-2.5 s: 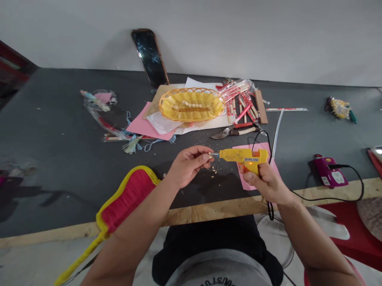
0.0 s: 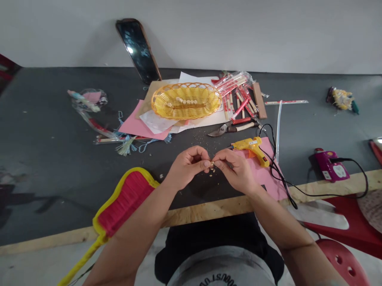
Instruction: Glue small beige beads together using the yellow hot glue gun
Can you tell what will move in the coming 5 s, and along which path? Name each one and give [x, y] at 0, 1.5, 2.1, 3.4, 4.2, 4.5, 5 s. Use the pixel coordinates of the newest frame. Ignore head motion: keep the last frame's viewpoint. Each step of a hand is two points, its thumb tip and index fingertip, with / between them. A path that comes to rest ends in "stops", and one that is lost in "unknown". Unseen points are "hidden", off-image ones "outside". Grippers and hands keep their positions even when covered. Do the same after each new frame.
small beige bead cluster: [212, 164] [215, 161] [213, 164] [200, 151] [207, 160] [211, 164] [210, 163]
left hand: [214, 164]/[207, 161] [212, 158]/[212, 159] [214, 162]/[214, 167] [202, 153]/[201, 151] [208, 163]/[206, 161] [211, 167]/[210, 166] [212, 165]/[211, 166]
right hand: [216, 160]/[213, 166] [214, 164]/[212, 161] [215, 165]/[210, 162] [221, 168]/[216, 169] [218, 164]/[216, 168] stops

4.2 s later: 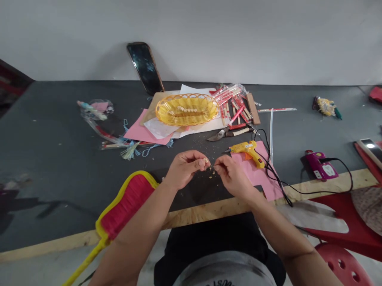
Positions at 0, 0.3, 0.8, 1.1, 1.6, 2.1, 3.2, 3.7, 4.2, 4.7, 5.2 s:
left hand: [208, 162]/[206, 162] [211, 166]/[209, 166] [211, 165]/[211, 167] [211, 164]/[211, 167] [211, 165]/[210, 169] [210, 161]/[207, 168] [211, 164]/[209, 167] [210, 161]/[209, 166] [211, 161]/[210, 165] stops
right hand: [217, 165]/[215, 169] [217, 162]/[215, 166] [215, 164]/[212, 167] [215, 164]/[212, 167] [217, 164]/[215, 164] [213, 164]/[204, 163] [214, 164]/[202, 162] [214, 164]/[204, 162] [213, 163]/[208, 162] [216, 163]/[209, 159] [216, 162]/[212, 163]

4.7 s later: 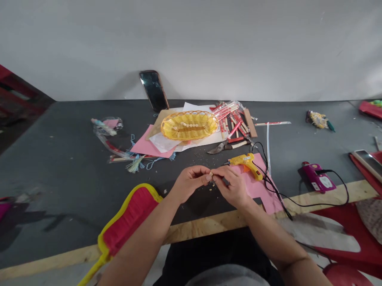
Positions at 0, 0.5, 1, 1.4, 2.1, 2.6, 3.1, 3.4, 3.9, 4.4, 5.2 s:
yellow hot glue gun: [246, 162] [246, 162] [246, 162] [246, 162] [246, 162] [246, 162] [246, 162] [245, 160] [261, 151] [258, 169] [238, 174]
small beige bead cluster: [211, 174] [213, 174] [212, 175] [212, 176] [206, 172] [204, 168] stops
left hand: [213, 176]/[212, 177] [213, 177]/[211, 176] [211, 175]/[211, 176] [209, 175]/[210, 178] [209, 172]/[208, 168] [207, 167]/[205, 164] [209, 170]/[208, 164] stops
right hand: [216, 176]/[210, 172] [217, 175]/[212, 176] [215, 174]/[212, 177] [214, 175]/[212, 178] [220, 173]/[214, 174] [226, 187]/[223, 190] [256, 169]/[252, 165] [252, 169]/[252, 167] [261, 163]/[264, 158] [250, 179]/[244, 176] [235, 184]/[232, 187]

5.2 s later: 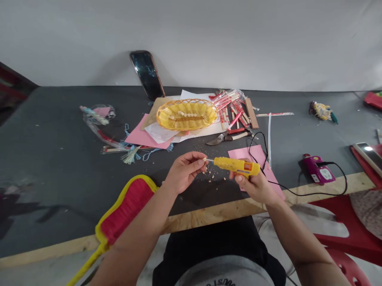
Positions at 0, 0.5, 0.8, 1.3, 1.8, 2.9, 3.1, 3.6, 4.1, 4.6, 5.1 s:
yellow hot glue gun: [239, 166] [238, 167] [238, 167] [238, 167] [238, 166] [239, 167] [239, 166] [242, 155] [256, 150] stops
small beige bead cluster: [205, 160] [204, 161] [205, 161] [205, 161] [206, 162] [206, 162] [206, 160] [200, 159] [198, 154] [201, 156] [207, 160]
left hand: [206, 162]/[205, 157] [206, 161]/[206, 158] [206, 163]/[205, 159] [206, 163]/[206, 158] [207, 163]/[205, 159] [207, 164]/[204, 160] [206, 163]/[204, 159] [202, 161]/[199, 159] [199, 157]/[196, 152] [203, 158]/[200, 155] [209, 162]/[205, 159]
right hand: [235, 175]/[232, 179] [235, 175]/[232, 180] [235, 176]/[232, 181] [236, 176]/[234, 181] [236, 175]/[235, 181] [236, 175]/[239, 183] [236, 175]/[239, 183] [241, 164]/[237, 165] [253, 154]/[261, 142] [229, 177]/[231, 178] [221, 161]/[218, 165]

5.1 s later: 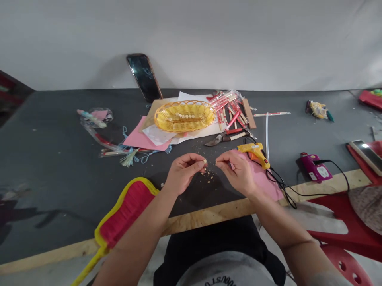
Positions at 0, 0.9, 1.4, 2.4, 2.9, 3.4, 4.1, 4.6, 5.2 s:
left hand: [207, 163]/[203, 161] [209, 167]/[207, 165] stops
right hand: [219, 162]/[216, 166] [215, 166]/[212, 165] [216, 166]/[212, 170] [215, 165]/[212, 168] [215, 165]/[212, 167] [214, 165]/[211, 168] [210, 169]/[208, 164] stops

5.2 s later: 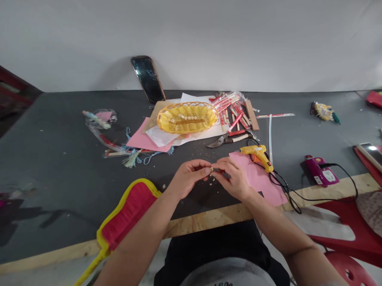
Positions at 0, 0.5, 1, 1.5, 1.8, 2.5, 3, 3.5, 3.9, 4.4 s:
yellow hot glue gun: [258, 153] [258, 153] [258, 153] [258, 153] [258, 153] [257, 152] [261, 147] [251, 162] [239, 166] [238, 166]
small beige bead cluster: [212, 169] [221, 162] [217, 164] [212, 168] [208, 164] [201, 156] [203, 159] [203, 160] stops
left hand: [213, 170]/[211, 168] [211, 167]/[207, 171] [204, 157]/[198, 172] [212, 169]/[212, 166] [210, 165]/[208, 164] [203, 157]/[201, 155] [204, 162]/[201, 158] [204, 162]/[202, 159] stops
right hand: [214, 171]/[210, 168] [222, 165]/[221, 162] [219, 167]/[217, 165] [214, 171]/[211, 167] [217, 168]/[214, 163] [263, 162]/[265, 159] [262, 157]/[264, 154] [250, 173]/[245, 172] [239, 175]/[233, 174] [238, 176]/[235, 180]

